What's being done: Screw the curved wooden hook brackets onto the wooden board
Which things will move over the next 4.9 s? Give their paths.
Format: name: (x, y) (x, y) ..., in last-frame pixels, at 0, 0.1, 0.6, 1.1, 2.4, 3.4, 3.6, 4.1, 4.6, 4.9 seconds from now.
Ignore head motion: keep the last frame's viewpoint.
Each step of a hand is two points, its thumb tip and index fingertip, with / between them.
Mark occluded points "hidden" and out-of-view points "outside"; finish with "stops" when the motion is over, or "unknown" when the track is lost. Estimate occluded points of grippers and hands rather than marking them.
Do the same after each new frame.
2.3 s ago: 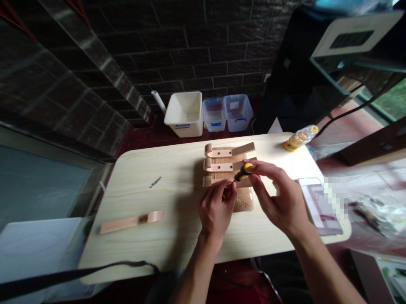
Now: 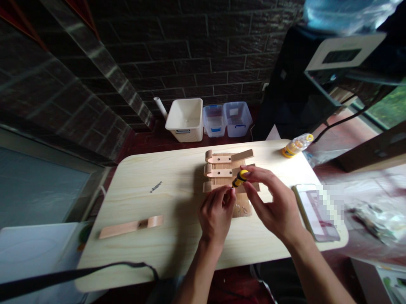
left hand: (232, 191)/(231, 188) (232, 191)/(231, 188) (232, 192)/(231, 189) (232, 191)/(231, 189) (231, 191)/(230, 189) (230, 197)/(231, 193) (225, 199)/(222, 198) (229, 197)/(213, 186) (235, 203)/(235, 201) (235, 202)/(238, 198)

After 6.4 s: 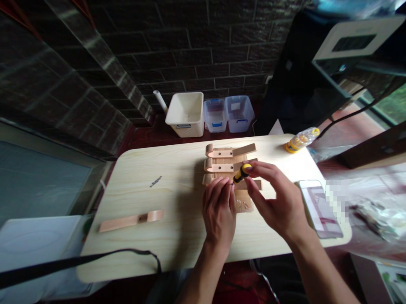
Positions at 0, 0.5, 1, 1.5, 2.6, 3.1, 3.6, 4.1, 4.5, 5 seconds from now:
left hand: (233, 189)/(235, 183) (233, 189)/(236, 181) (232, 188)/(235, 183) (234, 188)/(236, 183) (233, 188)/(235, 183) (234, 195)/(238, 191) (231, 198)/(234, 190) (234, 196)/(237, 188) (235, 195)/(238, 187) (229, 191)/(230, 182)

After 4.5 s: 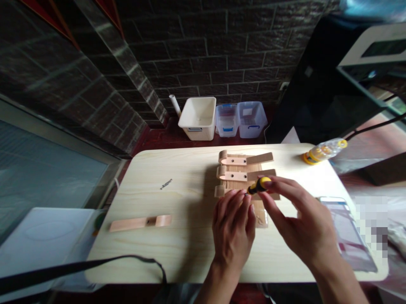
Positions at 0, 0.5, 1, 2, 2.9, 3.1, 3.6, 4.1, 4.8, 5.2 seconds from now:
left hand: (249, 207)/(254, 199) (243, 203)/(245, 192) (245, 200)/(247, 192) stops
right hand: (265, 197)/(263, 186) (265, 196)/(264, 185) (267, 196)/(265, 185) (267, 198)/(263, 187) (275, 192)/(268, 181) (277, 193)/(273, 182) (274, 197)/(267, 191) (271, 200)/(262, 192) (269, 193)/(263, 187) (270, 193)/(264, 187)

